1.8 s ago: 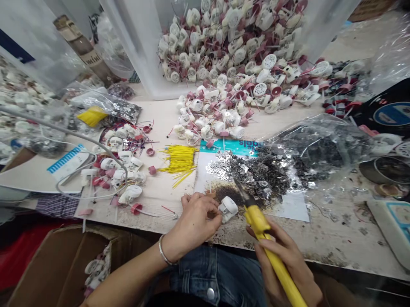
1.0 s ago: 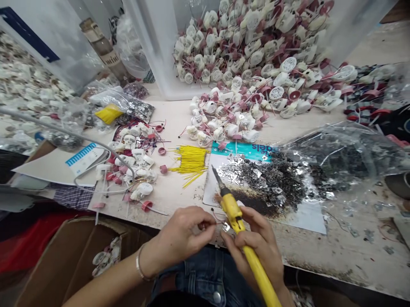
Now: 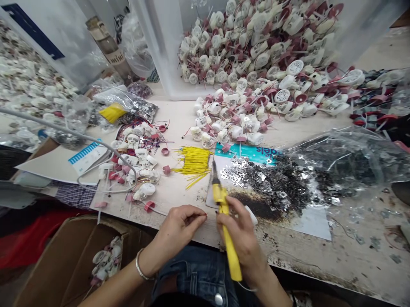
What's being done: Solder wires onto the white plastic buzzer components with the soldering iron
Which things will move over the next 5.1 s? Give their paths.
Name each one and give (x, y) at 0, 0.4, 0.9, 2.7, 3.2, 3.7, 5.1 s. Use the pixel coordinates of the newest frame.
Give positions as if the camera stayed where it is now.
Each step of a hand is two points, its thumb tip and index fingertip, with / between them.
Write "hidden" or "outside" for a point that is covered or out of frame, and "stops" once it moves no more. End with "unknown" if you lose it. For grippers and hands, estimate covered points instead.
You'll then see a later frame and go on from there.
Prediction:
yellow soldering iron: (225, 223) (276, 234) (277, 222) hidden hidden hidden (279, 211)
left hand: (207, 218)/(210, 220) (243, 228)/(245, 233) (238, 219)/(241, 220) (241, 216)/(243, 221) (242, 215)/(244, 221) (242, 218)/(244, 224) (129, 237)/(129, 222)
right hand: (222, 221)/(215, 219) (250, 225)/(261, 232) (251, 211)/(266, 218) unknown

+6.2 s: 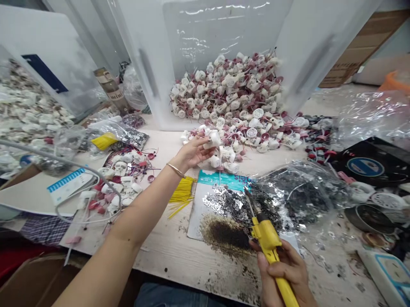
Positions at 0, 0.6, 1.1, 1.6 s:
yellow soldering iron: (272, 254) (275, 258) (276, 261) (274, 263)
left hand: (210, 139)/(210, 134) (204, 163)/(211, 160) (201, 126)/(200, 130) (209, 154)/(206, 154)
right hand: (260, 255)/(266, 275) (262, 258)/(269, 277) (265, 263)/(274, 283) (261, 265)/(269, 283)

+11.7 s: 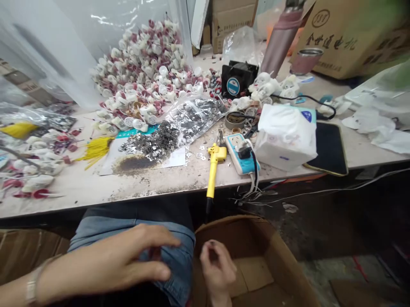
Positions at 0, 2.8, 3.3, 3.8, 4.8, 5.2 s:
yellow soldering iron: (213, 169) (171, 154) hidden hidden (150, 147) (107, 114)
white plastic buzzer: hidden hidden (102, 88) (102, 66) (107, 75) hidden
left hand: (164, 271)/(177, 240) (145, 112)/(144, 108) (99, 86)/(106, 83) (95, 59)/(104, 68) (101, 64)/(108, 75) (112, 82)/(112, 92)
right hand: (204, 245)/(204, 243) (168, 168)/(198, 155) unknown

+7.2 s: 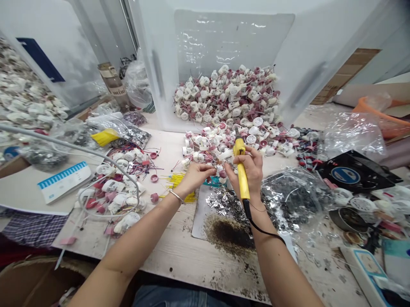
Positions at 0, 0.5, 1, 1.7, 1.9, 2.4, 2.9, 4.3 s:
yellow soldering iron: (242, 171) (251, 180) (248, 180) (251, 177) (275, 180) (273, 259) (262, 272) (261, 273)
white plastic buzzer with pink cap: (229, 164) (233, 163) (231, 163) (235, 163) (245, 163) (240, 231) (230, 257) (236, 255)
left hand: (217, 171)/(217, 175) (215, 171)/(218, 168) (215, 172)/(218, 166) (208, 172)/(211, 168) (206, 174)/(211, 163) (244, 240)/(246, 252) (229, 250)/(227, 260) (203, 230)/(199, 234)
right hand: (227, 164)/(234, 164) (235, 170)/(241, 171) (234, 171)/(238, 172) (236, 170)/(243, 169) (249, 168)/(264, 171) (253, 247)/(257, 255) (239, 259)/(250, 267) (243, 261)/(250, 270)

